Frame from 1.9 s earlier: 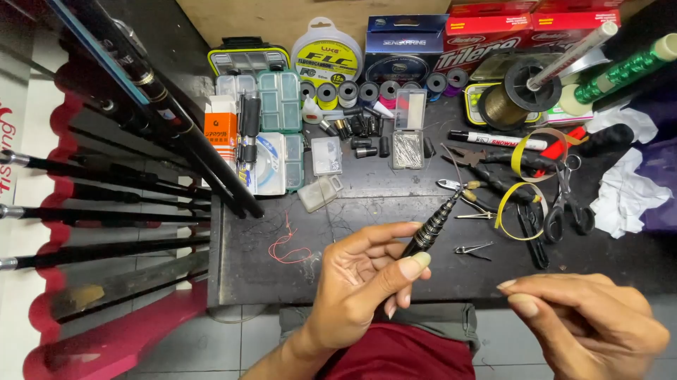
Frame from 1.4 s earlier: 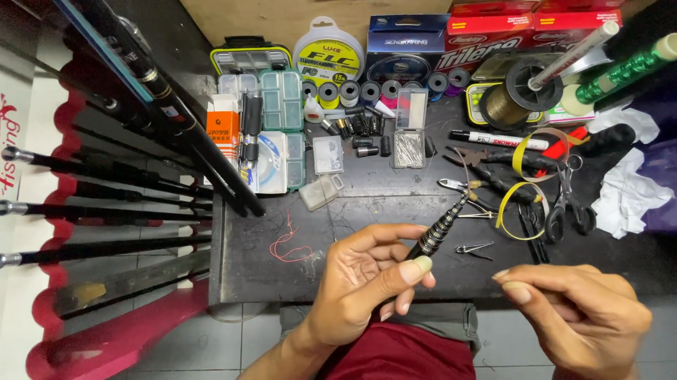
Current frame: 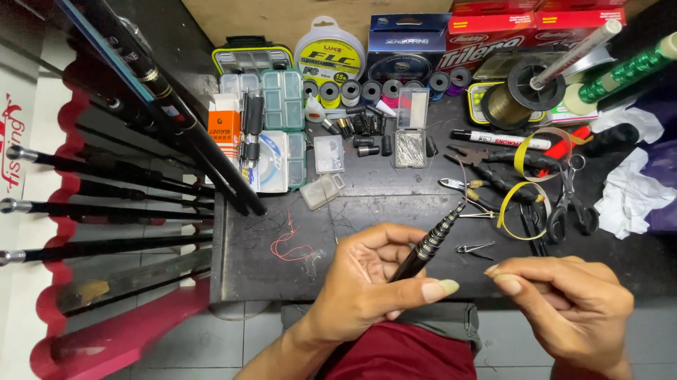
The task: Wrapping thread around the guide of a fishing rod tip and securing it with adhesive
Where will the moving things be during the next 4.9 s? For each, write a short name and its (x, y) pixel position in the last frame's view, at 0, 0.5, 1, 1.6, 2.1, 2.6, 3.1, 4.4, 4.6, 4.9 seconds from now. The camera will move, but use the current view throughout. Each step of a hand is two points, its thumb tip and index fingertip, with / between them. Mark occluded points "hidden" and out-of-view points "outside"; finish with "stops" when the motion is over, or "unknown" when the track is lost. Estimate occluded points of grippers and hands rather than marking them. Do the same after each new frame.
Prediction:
black telescopic fishing rod: (415, 261) (413, 258) (411, 255) (400, 245) (335, 249) (293, 255) (272, 249) (266, 244) stops
small white glue bottle: (314, 109) (314, 109) (314, 109) (314, 109) (314, 109) (314, 109) (314, 95) (344, 168) stops
thin black wrapping thread: (460, 264) (463, 259) (459, 258) (438, 253) hidden hidden hidden hidden hidden hidden
left hand: (440, 289)/(435, 244) (449, 265)/(450, 255) (448, 259)/(447, 255) (434, 243)/(427, 250) (367, 243)/(363, 254) (323, 247)/(322, 252) (301, 243)/(304, 250) (295, 236)/(295, 243) stops
right hand: (502, 275)/(500, 273) (490, 268)/(486, 267) (484, 265)/(481, 267) (459, 264)/(458, 268) (352, 174)/(357, 173) (322, 131)/(329, 106) (303, 100)/(315, 96) (335, 173)/(359, 179) stops

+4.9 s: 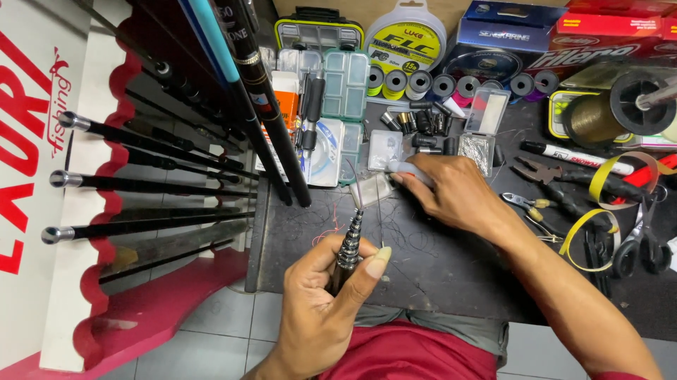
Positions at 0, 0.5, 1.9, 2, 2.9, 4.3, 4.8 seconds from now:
black telescopic fishing rod: (345, 264) (344, 265) (357, 271) (357, 271) (348, 269) (353, 270) (353, 269)
small white glue bottle: (406, 171) (406, 171) (478, 242) (485, 242) (381, 99) (381, 109) (381, 109)
thin metal needle: (380, 214) (380, 214) (380, 214) (380, 214) (380, 214) (413, 183) (412, 176)
left hand: (381, 261)/(377, 267) (381, 261)/(377, 270) (392, 267)/(388, 273) (393, 269)/(388, 275) (385, 267)/(381, 276) (389, 264)/(384, 272) (389, 263)/(384, 271)
right hand: (400, 178)/(422, 184) (398, 177)/(412, 179) (466, 247)/(467, 240) (472, 245)/(472, 237) (375, 109)/(378, 93) (412, 193)/(417, 198) (423, 183)/(424, 183)

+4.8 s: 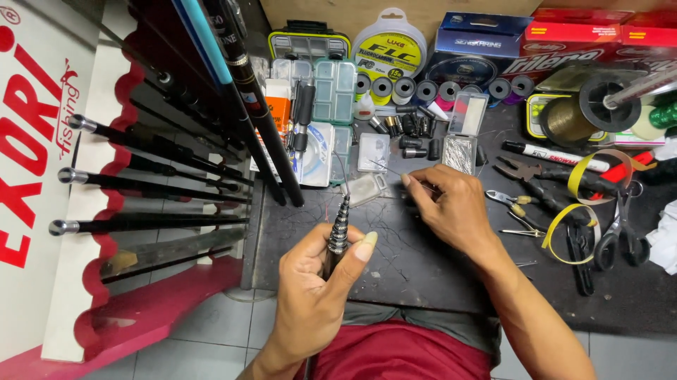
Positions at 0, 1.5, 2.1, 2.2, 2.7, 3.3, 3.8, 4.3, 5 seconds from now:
black telescopic fishing rod: (335, 251) (388, 261) (397, 268) (398, 267) (399, 265) (364, 259) (349, 252) (353, 248) (380, 258)
thin metal needle: (399, 175) (469, 287) (452, 289) (449, 285) (458, 288) (430, 207) (400, 177) (399, 176) (451, 279)
left hand: (368, 244)/(364, 254) (420, 254)/(414, 263) (429, 259)/(423, 267) (430, 259)/(425, 262) (430, 256)/(425, 262) (396, 248)/(394, 257) (381, 241)/(377, 250) (383, 240)/(379, 247) (412, 250)/(406, 259)
right hand: (406, 179)/(408, 180) (502, 293)/(508, 284) (485, 294)/(495, 295) (483, 290)/(491, 292) (488, 291)/(495, 295) (449, 212)/(453, 216) (411, 182)/(411, 180) (409, 181)/(411, 179) (486, 290)/(497, 287)

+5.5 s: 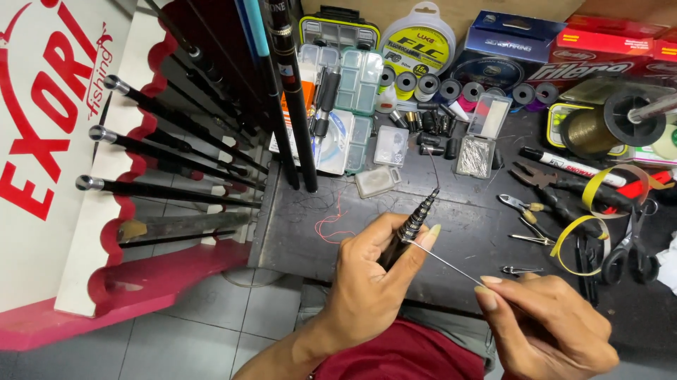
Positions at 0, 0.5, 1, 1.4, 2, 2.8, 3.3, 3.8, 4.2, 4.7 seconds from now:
black telescopic fishing rod: (399, 243) (399, 243) (400, 245) (396, 247) (410, 257) (429, 263) (438, 271) (453, 259) (443, 247) (448, 254)
thin metal needle: (449, 264) (450, 265) (454, 264) (512, 274) (475, 182) (468, 201) stops
left hand: (433, 236)/(423, 245) (434, 236)/(424, 245) (434, 239)/(427, 248) (430, 241)/(423, 250) (446, 255)/(436, 261) (465, 264)/(455, 270) (474, 273)/(464, 276) (493, 268)/(484, 271) (485, 281)/(471, 246) (477, 274)/(449, 258)
right hand: (484, 281)/(494, 277) (485, 281)/(496, 280) (490, 282)/(499, 281) (523, 276)/(532, 274) (473, 194)/(478, 207) outside outside (551, 288)/(479, 239) (519, 284)/(494, 273) (524, 276)/(521, 277)

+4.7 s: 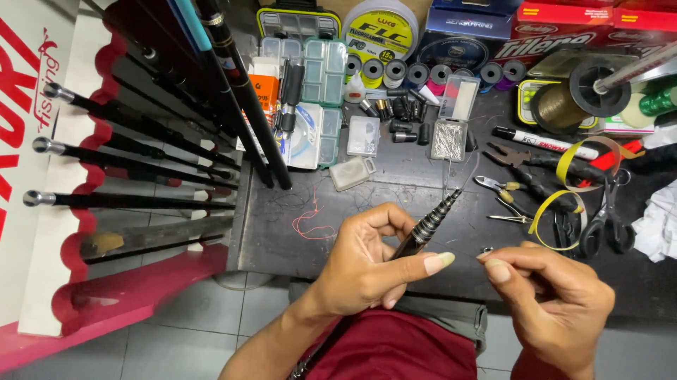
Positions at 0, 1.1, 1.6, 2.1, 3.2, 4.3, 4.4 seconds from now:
black telescopic fishing rod: (413, 244) (418, 251) (414, 249) (415, 256) (370, 242) (324, 232) (324, 232)
thin metal needle: (444, 184) (444, 184) (444, 184) (444, 184) (444, 184) (383, 161) (383, 161)
thin black wrapping thread: (460, 251) (458, 252) (456, 270) (460, 257) hidden hidden hidden
left hand: (441, 261)/(415, 247) (444, 270)/(441, 248) (437, 270)/(435, 242) (453, 277)/(448, 254) (404, 242)/(399, 241) (354, 228)/(351, 231) (355, 228)/(352, 231)
right hand: (493, 259)/(491, 261) (485, 263)/(484, 258) (483, 290)/(489, 292) (491, 267)/(494, 267) (447, 170)/(458, 173) (391, 167)/(393, 168) (390, 167)/(393, 168)

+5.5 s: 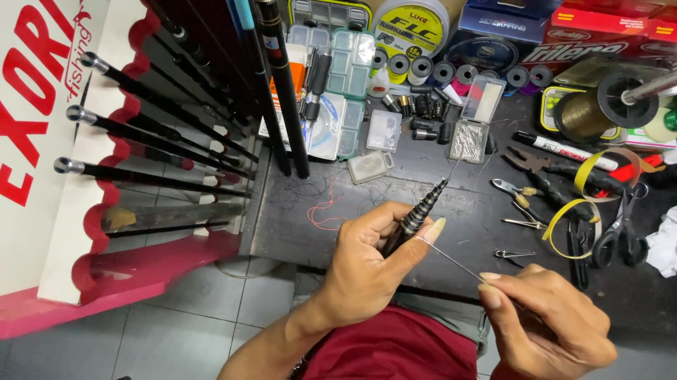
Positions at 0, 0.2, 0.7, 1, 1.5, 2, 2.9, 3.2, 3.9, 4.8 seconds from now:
black telescopic fishing rod: (402, 234) (400, 235) (400, 235) (402, 235) (404, 234) (454, 241) (453, 230) (452, 231) (456, 233) (459, 236)
thin metal needle: (453, 260) (447, 257) (447, 258) (449, 257) (488, 193) (505, 187) stops
left hand: (438, 233)/(429, 235) (437, 231)/(430, 233) (436, 233)/(429, 235) (439, 233)/(431, 235) (439, 234)/(435, 234) (491, 246)/(485, 243) (496, 240)/(487, 233) (492, 259)/(468, 236) (485, 253)/(460, 244) (488, 256)/(472, 247)
right hand: (486, 278)/(495, 276) (483, 276)/(490, 274) (485, 276)/(492, 274) (484, 274)/(492, 272) (485, 179)/(486, 187) (486, 190)/(490, 200) (530, 253)/(523, 257) (538, 255)/(534, 259) (546, 261)/(553, 254) (549, 266)/(553, 264)

